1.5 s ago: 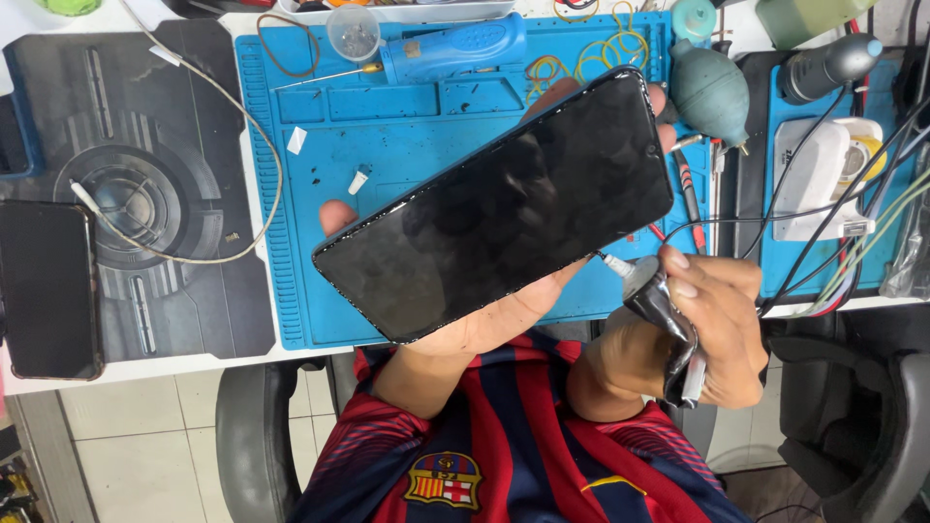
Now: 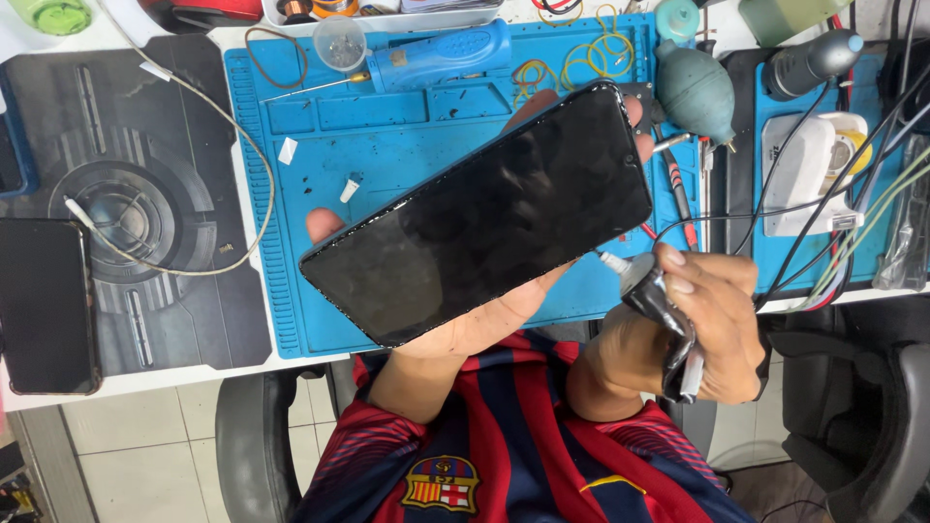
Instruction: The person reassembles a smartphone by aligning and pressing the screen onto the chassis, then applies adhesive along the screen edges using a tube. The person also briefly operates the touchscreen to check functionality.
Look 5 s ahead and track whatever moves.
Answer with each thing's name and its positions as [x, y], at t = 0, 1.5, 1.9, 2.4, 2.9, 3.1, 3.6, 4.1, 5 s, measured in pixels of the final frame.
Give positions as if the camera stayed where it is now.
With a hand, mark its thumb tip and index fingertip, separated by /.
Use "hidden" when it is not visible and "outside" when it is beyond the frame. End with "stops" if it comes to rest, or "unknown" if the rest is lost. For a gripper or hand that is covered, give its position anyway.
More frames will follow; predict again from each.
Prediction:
black smartphone with blue frame: [478, 215] [480, 221] [481, 222] [483, 223] [486, 228] [485, 229] [491, 230] stops
black adhesive tube: [661, 309] [679, 308] [691, 305] [696, 307] [690, 312] [696, 314] [708, 314] [710, 310] [716, 308]
left hand: [296, 209]/[558, 94] [300, 216]/[558, 97] [304, 215]/[562, 102] [304, 206]/[561, 102] [372, 202]/[564, 99] [451, 187]/[563, 99] [459, 193]/[574, 96] [309, 223]/[565, 119] [455, 205]/[574, 106]
right hand: [661, 281]/[678, 274] [676, 279]/[702, 270] [687, 269]/[708, 269] [687, 272]/[712, 272] [680, 287]/[708, 276] [693, 277]/[717, 277] [710, 276]/[732, 277] [719, 268]/[731, 271] [723, 263]/[739, 270]

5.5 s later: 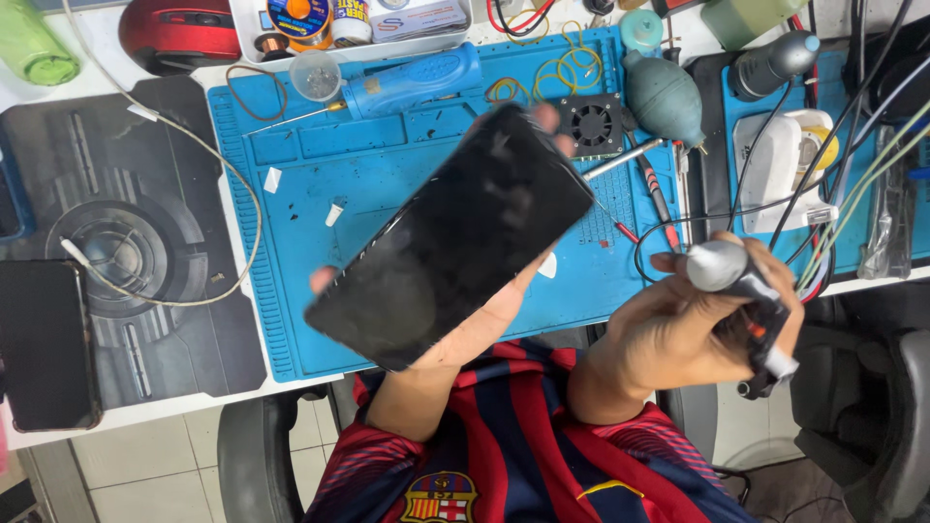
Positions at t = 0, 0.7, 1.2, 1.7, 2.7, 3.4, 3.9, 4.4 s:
black smartphone with blue frame: [450, 237] [482, 255] [489, 269] [493, 285] [470, 302] [467, 307] [472, 310] [472, 312]
black adhesive tube: [748, 298] [699, 249] [665, 285] [610, 350] [576, 331] [572, 337] [572, 346] [585, 336]
left hand: [301, 266]/[499, 113] [393, 223]/[481, 162] [415, 236]/[475, 144] [426, 341]/[477, 208] [398, 369]/[463, 245] [395, 372]/[456, 250] [401, 373]/[465, 252] [403, 376]/[463, 258]
right hand: [735, 278]/[752, 262] [699, 259]/[722, 214] [652, 296]/[686, 259] [584, 305]/[616, 307] [554, 285]/[577, 294] [556, 294]/[573, 301] [554, 297]/[577, 303] [570, 290]/[589, 299]

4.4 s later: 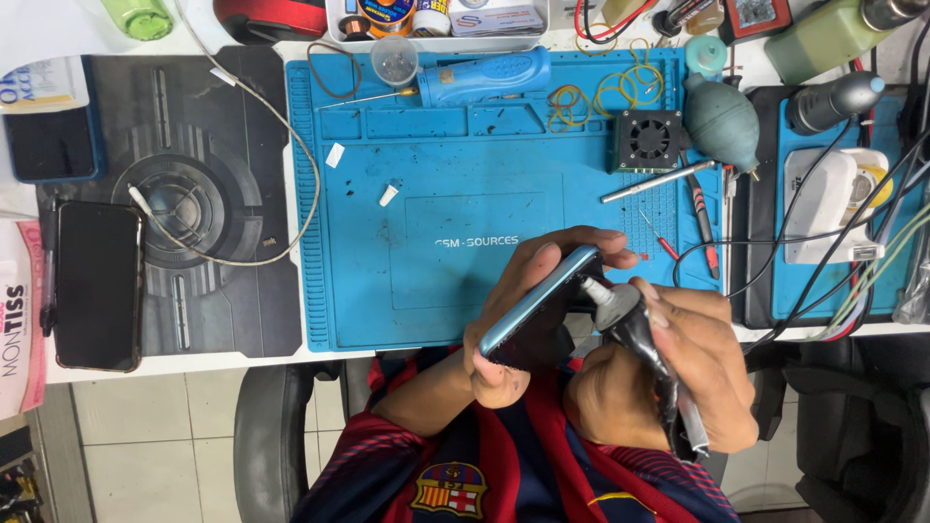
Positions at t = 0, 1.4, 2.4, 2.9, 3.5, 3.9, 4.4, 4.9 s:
black smartphone with blue frame: [539, 307] [533, 311] [526, 222] [501, 274] [475, 284] stops
black adhesive tube: [645, 346] [657, 334] [783, 282] [781, 317] [647, 238] [576, 230] [620, 283] [617, 291]
small white tube cap: [388, 195] [388, 195] [388, 195] [388, 195] [388, 195] [440, 238] [491, 325] [496, 326]
left hand: [463, 359]/[542, 252] [460, 362]/[539, 257] [511, 250]/[447, 153] [471, 325]/[435, 214] [426, 252]/[384, 198] [429, 264]/[415, 244] [493, 333]/[467, 315] [489, 322]/[484, 314]
right hand: [632, 299]/[658, 309] [641, 291]/[664, 311] [790, 276]/[792, 263] [775, 321]/[767, 303] [607, 252]/[615, 232] [537, 255]/[543, 231] [572, 308]/[593, 284] [569, 321]/[590, 292]

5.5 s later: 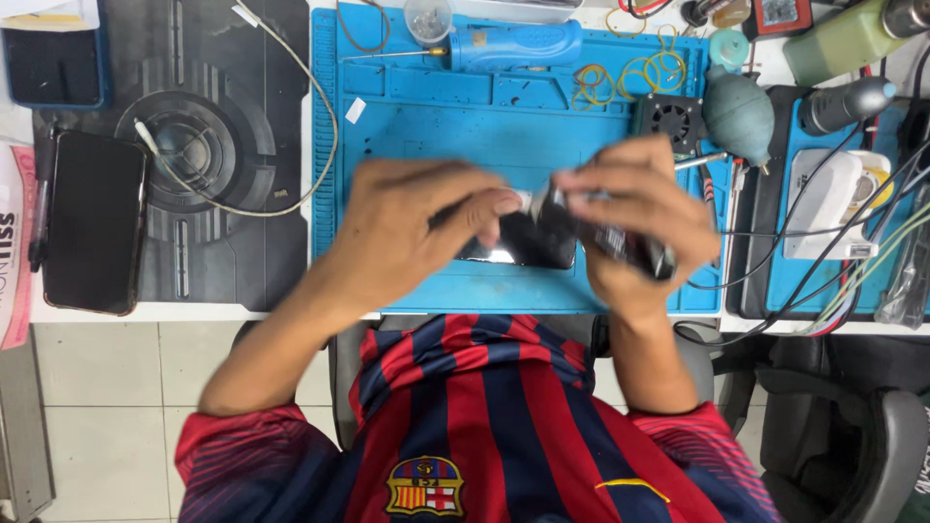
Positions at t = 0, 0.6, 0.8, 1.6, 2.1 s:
black smartphone with blue frame: [506, 232] [506, 232] [506, 232] [512, 241] [551, 252]
black adhesive tube: [610, 232] [578, 113] [525, 82] [506, 84] [506, 84]
small white tube cap: [519, 202] [521, 114] [473, 95] [454, 96] [454, 96]
small black and green fan unit: [667, 122] [667, 122] [667, 122] [661, 194] [725, 218]
left hand: [512, 210]/[513, 175] [499, 114]/[507, 95] [478, 105]/[465, 94] [506, 255]/[518, 187] [555, 251]/[559, 181]
right hand: [558, 216]/[581, 193] [557, 117]/[575, 84] [634, 153]/[678, 60] [649, 241]/[686, 152] [721, 279]/[753, 170]

